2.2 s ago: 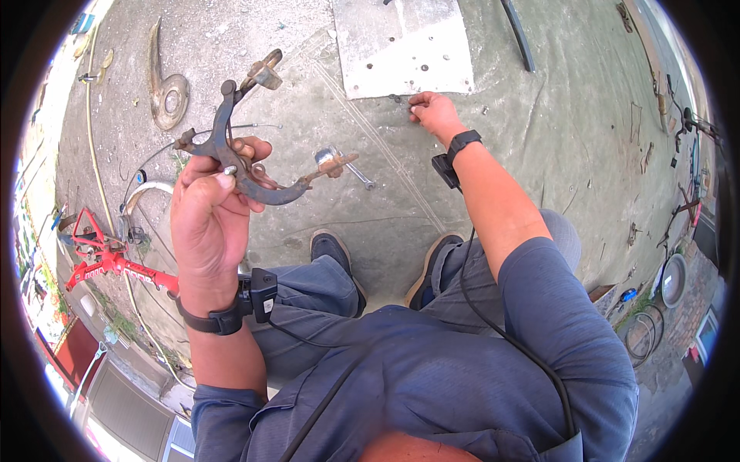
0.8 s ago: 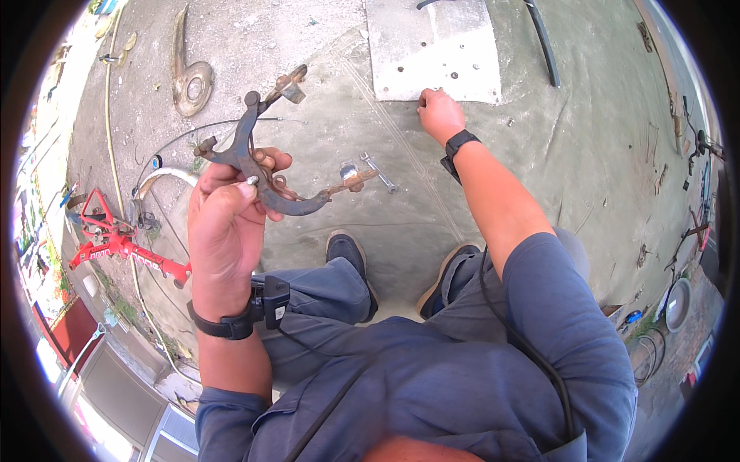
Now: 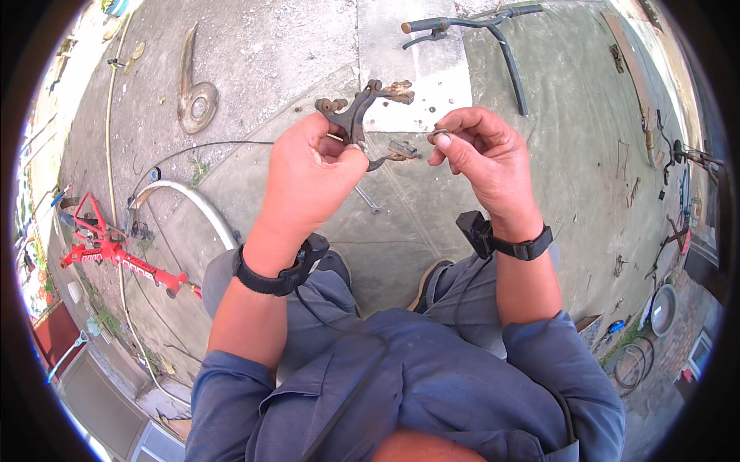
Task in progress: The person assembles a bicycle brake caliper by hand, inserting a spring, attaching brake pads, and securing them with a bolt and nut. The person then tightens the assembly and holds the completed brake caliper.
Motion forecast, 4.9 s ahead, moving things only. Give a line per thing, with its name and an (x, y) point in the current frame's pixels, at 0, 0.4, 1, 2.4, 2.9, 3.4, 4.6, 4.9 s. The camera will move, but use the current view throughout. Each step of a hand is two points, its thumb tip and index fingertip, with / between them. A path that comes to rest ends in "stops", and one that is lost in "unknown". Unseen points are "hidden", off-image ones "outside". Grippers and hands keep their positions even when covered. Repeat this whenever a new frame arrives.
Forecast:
rusty bicycle brake caliper: (354, 125) (374, 129) (388, 134) (399, 140) (398, 140) (400, 141) (399, 135) (399, 135)
small metal washer: (438, 134) (418, 148) (429, 150) (405, 162) (403, 163) (405, 164) (408, 160) (408, 159)
left hand: (353, 150)/(348, 142) (369, 157)/(356, 152) (381, 161)/(371, 153) (395, 166)/(385, 152) stops
right hand: (440, 138)/(438, 123) (425, 158)/(421, 146) (432, 158)/(430, 145) (411, 169)/(410, 155) (410, 171)/(407, 158) (410, 170)/(410, 157) (412, 169)/(416, 153) (414, 167)/(417, 151)

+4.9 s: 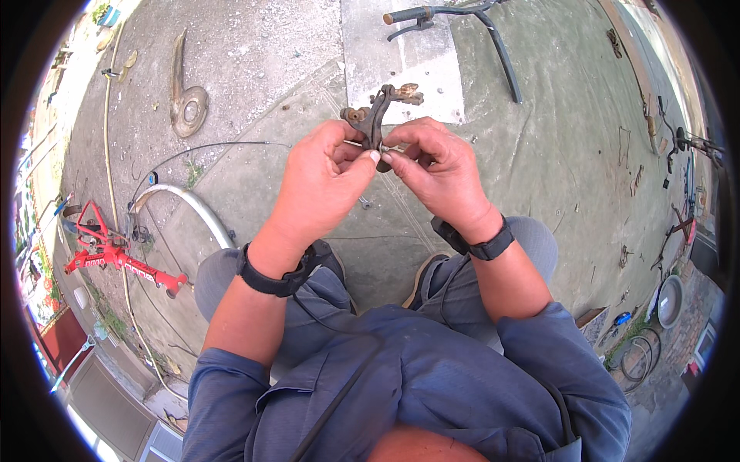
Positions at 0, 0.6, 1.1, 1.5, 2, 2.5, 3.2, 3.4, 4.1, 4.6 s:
rusty bicycle brake caliper: (372, 127) (372, 126) (368, 130) (342, 123) (271, 113) (245, 128) (236, 133) (230, 134) (195, 201) (205, 207)
small metal washer: (380, 151) (380, 151) (375, 155) (349, 143) (284, 128) (259, 143) (251, 147) (244, 148) (209, 210) (221, 215)
left hand: (370, 157)/(365, 144) (372, 158)/(367, 145) (370, 155)/(367, 143) (342, 145)/(340, 133) (274, 133)/(278, 107) (250, 148)/(253, 122) (242, 152)/(246, 128) (236, 155)/(241, 131) (204, 216)/(203, 194) (215, 221)/(211, 198)
right hand: (389, 159)/(391, 142) (392, 158)/(390, 144) (386, 163)/(384, 148) (469, 100)/(467, 89) (455, 109)/(455, 108) (436, 140)/(437, 140) (427, 143)/(428, 142) (426, 142)/(427, 141) (427, 81)/(426, 73) (412, 78)/(405, 72)

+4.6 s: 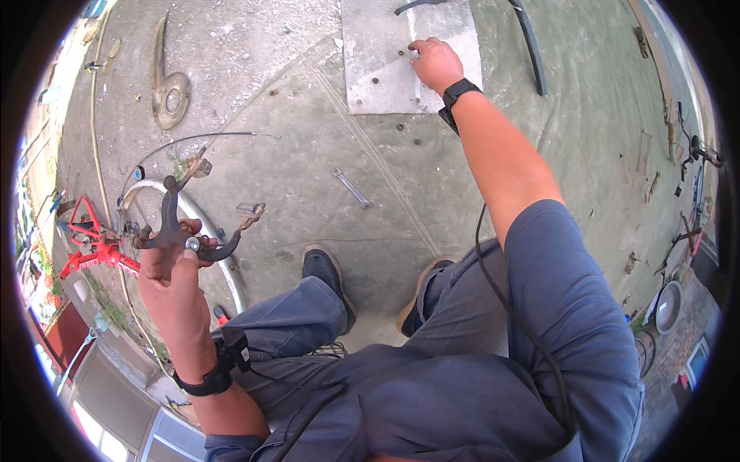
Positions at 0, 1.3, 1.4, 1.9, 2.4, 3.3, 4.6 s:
rusty bicycle brake caliper: (173, 236) (282, 140) (291, 143) (279, 175) (326, 173) (374, 151) (368, 150)
small metal nut: (415, 53) (320, 174) (318, 178) (305, 210) (352, 201) hidden hidden
left hand: (186, 252)/(179, 223) (294, 184)/(282, 163) (301, 187)/(287, 167) (294, 224)/(275, 205) (333, 214)/(309, 194) (360, 192)/(349, 161) (362, 189)/(346, 162)
right hand: (423, 58)/(414, 51) (336, 189)/(331, 169) (339, 194)/(334, 174) (322, 219)/(312, 203) (364, 211)/(358, 188) (403, 169)/(394, 183) (400, 178)/(388, 169)

